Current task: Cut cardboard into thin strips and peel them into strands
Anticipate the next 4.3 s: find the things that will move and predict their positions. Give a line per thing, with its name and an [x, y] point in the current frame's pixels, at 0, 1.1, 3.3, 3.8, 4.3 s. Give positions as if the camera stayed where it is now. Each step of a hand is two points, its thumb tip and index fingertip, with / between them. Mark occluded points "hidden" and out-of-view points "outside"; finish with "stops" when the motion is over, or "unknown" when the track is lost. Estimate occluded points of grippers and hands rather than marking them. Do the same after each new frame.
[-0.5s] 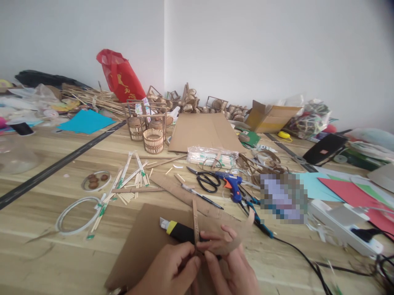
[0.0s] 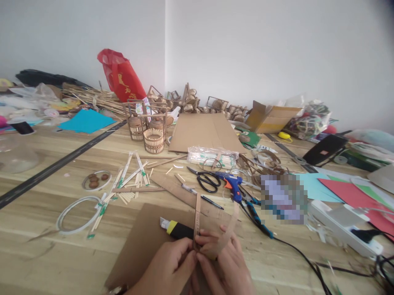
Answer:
thin corrugated cardboard strip: [196, 234] [196, 235] [196, 248] [195, 249] [193, 246]
curled brown paper strand: [230, 230] [224, 227] [225, 236] [224, 239] [219, 233]
left hand: [204, 249]/[201, 266] [204, 247]/[202, 267] [200, 249]/[198, 264] [199, 249]/[199, 263] [201, 243]/[200, 246]

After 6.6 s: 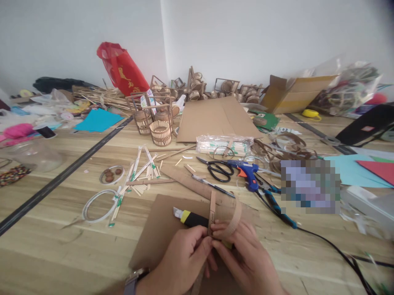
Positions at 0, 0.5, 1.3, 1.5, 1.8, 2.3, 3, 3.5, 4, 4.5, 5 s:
curled brown paper strand: [236, 220] [249, 222] [248, 221] [251, 222] [252, 219] [241, 220] [251, 221] [249, 221] [255, 220] [247, 219] [247, 218]
left hand: [217, 234]/[215, 253] [218, 240]/[217, 259] [218, 239]/[214, 260] [217, 240]/[217, 261] [218, 244]/[217, 266] [220, 238]/[218, 259] [220, 242]/[217, 261] [220, 239]/[220, 257] [221, 242]/[218, 262] [221, 240]/[219, 256] [222, 242]/[221, 261]

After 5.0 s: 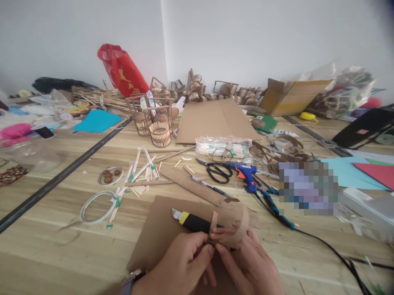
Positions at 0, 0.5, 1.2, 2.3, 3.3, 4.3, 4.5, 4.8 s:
curled brown paper strand: [245, 220] [252, 220] [245, 216] [248, 218] [250, 217] [251, 218] [249, 220] [253, 227]
left hand: [220, 243]/[219, 263] [219, 244]/[218, 261] [219, 246]/[219, 267] [219, 247]/[216, 270] [219, 246]/[216, 271] [218, 247]/[216, 267] [218, 244]/[215, 260] [217, 243]/[217, 262]
right hand: [221, 243]/[216, 241] [222, 243]/[216, 238] [223, 239]/[218, 239] [224, 241]/[220, 240] [223, 243]/[218, 243] [223, 242]/[217, 239] [222, 246]/[216, 246] [225, 250]/[218, 253]

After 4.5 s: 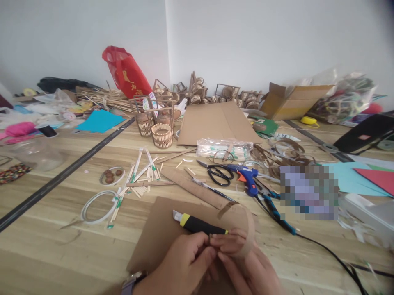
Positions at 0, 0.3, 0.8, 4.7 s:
thin corrugated cardboard strip: [211, 241] [210, 242] [212, 243] [136, 216]
curled brown paper strand: [251, 223] [254, 230] [260, 233] hidden
left hand: [219, 246]/[215, 263] [218, 246]/[217, 265] [216, 246]/[216, 263] [159, 187]/[160, 187]
right hand: [223, 249]/[217, 249] [226, 253]/[219, 256] [227, 255]/[227, 262] unknown

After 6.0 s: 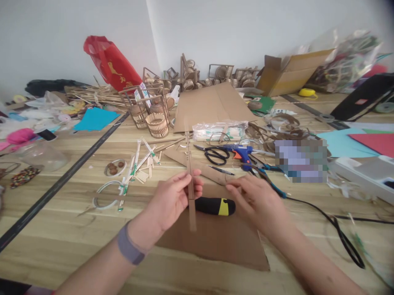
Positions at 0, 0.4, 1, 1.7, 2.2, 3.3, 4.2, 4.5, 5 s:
thin corrugated cardboard strip: [190, 174] [209, 167] [186, 166] [186, 166] [187, 166] [191, 175] [191, 176] [191, 177] [194, 179]
left hand: [193, 176]/[199, 173] [219, 186]/[223, 189] [206, 187]/[204, 191] [207, 188]/[203, 193] [208, 189]/[205, 194] [209, 189]/[204, 198] [209, 191]/[203, 201] stops
right hand: [227, 187]/[225, 189] [213, 205]/[214, 221] [218, 211]/[209, 215] [215, 212]/[209, 218] [215, 214]/[209, 222] [221, 215]/[211, 219] [221, 215]/[214, 222] [222, 216]/[215, 223] [223, 216]/[217, 226]

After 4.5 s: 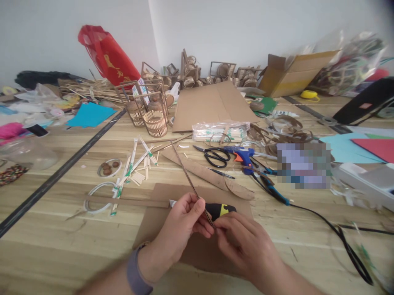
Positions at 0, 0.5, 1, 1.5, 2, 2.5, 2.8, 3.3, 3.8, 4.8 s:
thin corrugated cardboard strip: [190, 181] [193, 183] [203, 187] [202, 189] [212, 188] [213, 188] [214, 187] [202, 181] [198, 174] [207, 186]
left hand: [211, 198]/[202, 208] [211, 200]/[204, 210] [218, 209]/[217, 217] [213, 229]/[214, 239] [208, 231]/[208, 241] [209, 231]/[205, 240] [218, 229]/[212, 237] [221, 212]/[213, 224] [220, 213]/[210, 221] [214, 221]/[215, 231]
right hand: [223, 226]/[215, 234] [224, 226]/[218, 237] [225, 223]/[223, 238] [226, 220]/[224, 234] [220, 224]/[218, 236] [221, 220]/[218, 235] [224, 220]/[222, 235] [223, 227]/[217, 236] [224, 224]/[219, 235] [228, 216]/[226, 227]

